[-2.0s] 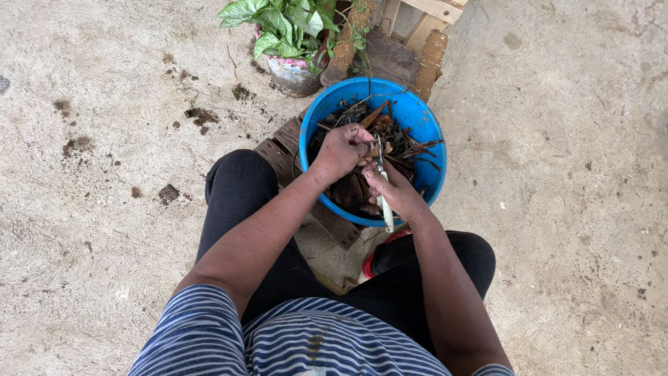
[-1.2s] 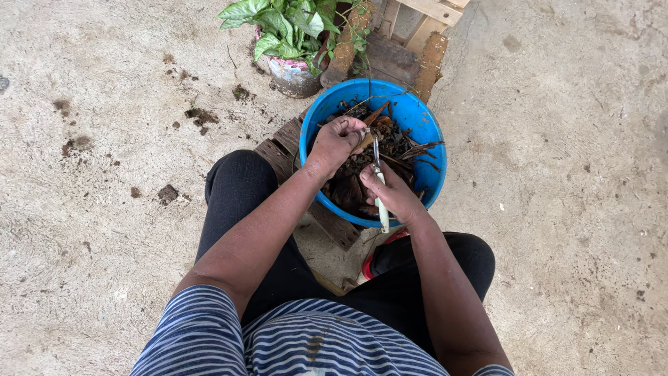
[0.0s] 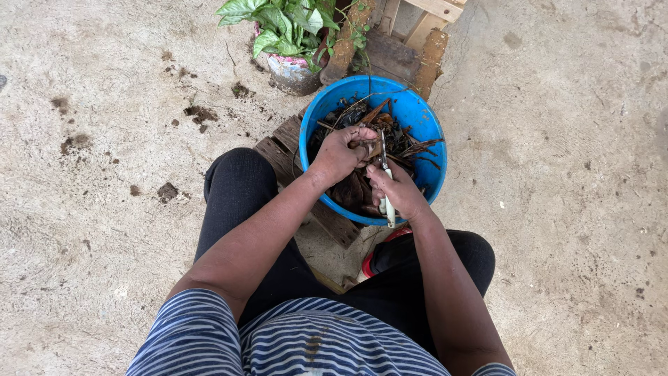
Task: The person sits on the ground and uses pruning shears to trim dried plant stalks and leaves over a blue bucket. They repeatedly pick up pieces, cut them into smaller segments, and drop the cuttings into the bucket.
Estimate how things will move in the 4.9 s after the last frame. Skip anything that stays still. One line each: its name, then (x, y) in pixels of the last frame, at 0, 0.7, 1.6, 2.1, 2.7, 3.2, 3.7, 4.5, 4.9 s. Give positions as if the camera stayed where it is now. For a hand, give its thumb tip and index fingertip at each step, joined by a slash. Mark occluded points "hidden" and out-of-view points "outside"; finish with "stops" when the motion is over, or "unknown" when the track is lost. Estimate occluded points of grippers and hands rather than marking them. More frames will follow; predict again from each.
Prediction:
short folded dried leaf piece: (372, 149) (367, 150) (362, 139) (367, 145) (373, 150) (365, 134) (370, 147) stops
left hand: (367, 150)/(374, 139) (364, 144)/(368, 139) (360, 134)/(363, 130) (368, 139)/(373, 136) (368, 150)/(373, 145) (359, 133)/(367, 126) (368, 146)/(373, 138) (367, 148)/(371, 142) (365, 145)/(370, 137)

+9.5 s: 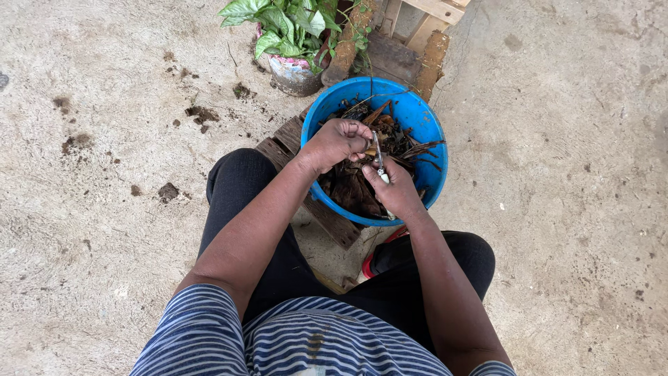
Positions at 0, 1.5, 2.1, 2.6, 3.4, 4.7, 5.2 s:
white-handled pruning shears: (382, 174) (392, 182) (392, 179) stops
short folded dried leaf piece: (369, 150) (379, 135) (381, 142) (381, 137) (385, 141) (383, 138) (380, 144)
left hand: (365, 145)/(370, 139) (375, 131)/(377, 130) (377, 149)/(381, 144) (375, 140)/(378, 137) (378, 139)/(384, 135) (376, 138)/(378, 132) (379, 144)/(380, 137)
right hand: (364, 169)/(368, 168) (387, 185)/(383, 169) (383, 184)/(382, 168) (387, 180)/(382, 167) (386, 179)/(380, 167) (385, 180)/(375, 168) (384, 178)/(375, 170)

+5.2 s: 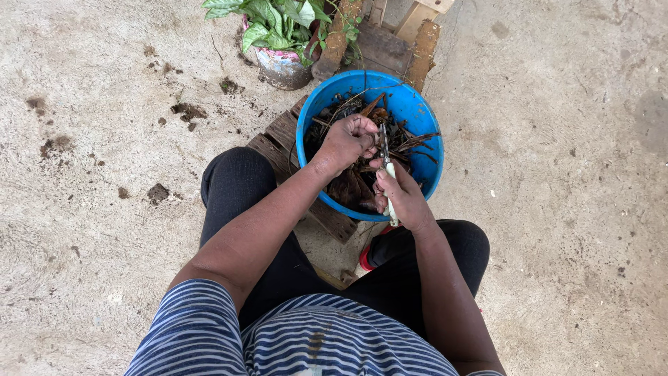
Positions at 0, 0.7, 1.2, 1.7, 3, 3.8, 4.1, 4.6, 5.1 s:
white-handled pruning shears: (389, 169) (387, 170) (406, 158) (422, 160) (475, 179) (389, 199) (391, 189) (401, 195) (410, 176)
large dried brown leaf with stalks: hidden hidden hidden (388, 176) (398, 197) (356, 141) (361, 141) (357, 143) (390, 156)
left hand: (373, 138)/(374, 131) (370, 144)/(366, 134) (350, 154)/(361, 150) (342, 178)/(346, 179) (352, 209)/(362, 202) (360, 106)/(372, 92) (368, 104)/(376, 96) (357, 133)/(363, 123) (378, 162)/(392, 142)
right hand: (380, 172)/(370, 165) (380, 173)/(370, 170) (416, 155)/(387, 153) (428, 156)/(403, 149) (468, 187)/(472, 152) (387, 204)/(367, 197) (387, 191)/(369, 182) (399, 204)/(379, 190) (394, 178)/(396, 160)

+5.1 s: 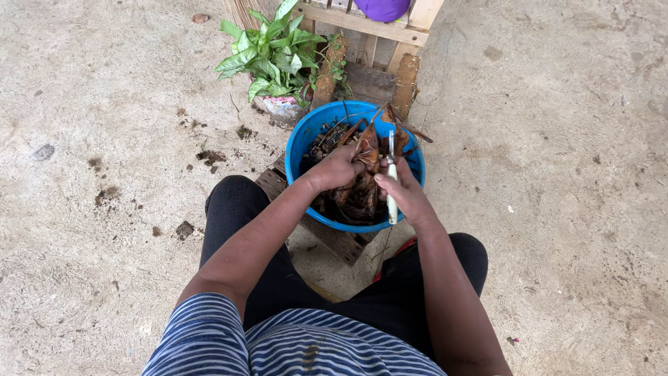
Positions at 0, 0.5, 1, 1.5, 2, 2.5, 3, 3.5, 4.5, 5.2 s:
white-handled pruning shears: (392, 172) (396, 169) (436, 161) (386, 181) (368, 181) (367, 183) (362, 183) (363, 184) (364, 169) (372, 174)
large dried brown leaf with stalks: (366, 155) (359, 157) (344, 143) (333, 142) (336, 150) (335, 159) (334, 156) (333, 158) (339, 156) (339, 162)
left hand: (365, 166)/(374, 148) (340, 162)/(350, 153) (318, 148)/(322, 139) (329, 143)/(329, 138) (332, 152)/(340, 143) (324, 165)/(337, 154) (338, 158)/(348, 155) (337, 161)/(348, 160) (341, 157)/(347, 153) (338, 165)/(348, 162)
right hand: (377, 175)/(379, 162) (380, 179)/(382, 165) (413, 168)/(423, 151) (368, 186)/(372, 159) (358, 185)/(349, 181) (358, 187)/(347, 184) (359, 188)/(343, 186) (361, 188)/(343, 186) (357, 174)/(346, 172) (364, 176)/(352, 177)

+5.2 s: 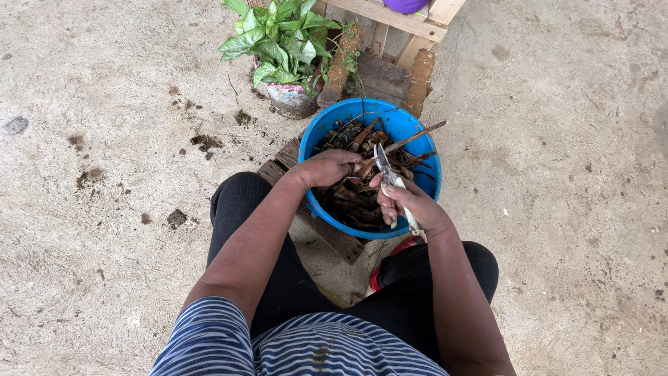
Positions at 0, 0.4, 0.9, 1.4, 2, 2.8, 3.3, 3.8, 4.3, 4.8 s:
white-handled pruning shears: (392, 184) (412, 181) (380, 199) (387, 179) (392, 181) (391, 170) (357, 160) (335, 175) stops
large dried brown leaf with stalks: (360, 168) (358, 153) (341, 147) (361, 148) (340, 131) (337, 123) (336, 119) (348, 132) (352, 146) (358, 154)
left hand: (354, 168)/(364, 164) (347, 150)/(351, 138) (345, 130)/(354, 132) (363, 152)/(373, 149) (334, 114)/(344, 120) (353, 125)/(354, 124) (346, 120)/(350, 122) (355, 122)/(357, 127) (357, 132)/(360, 132) (363, 142)/(368, 142)
right hand: (386, 187)/(372, 185) (402, 176)/(390, 169) (380, 194)/(365, 184) (384, 175)/(370, 176) (393, 177)/(379, 178) (383, 178)/(396, 159) (370, 180)/(393, 141) (354, 166)/(352, 139) (364, 171)/(356, 164) (362, 188)/(369, 184)

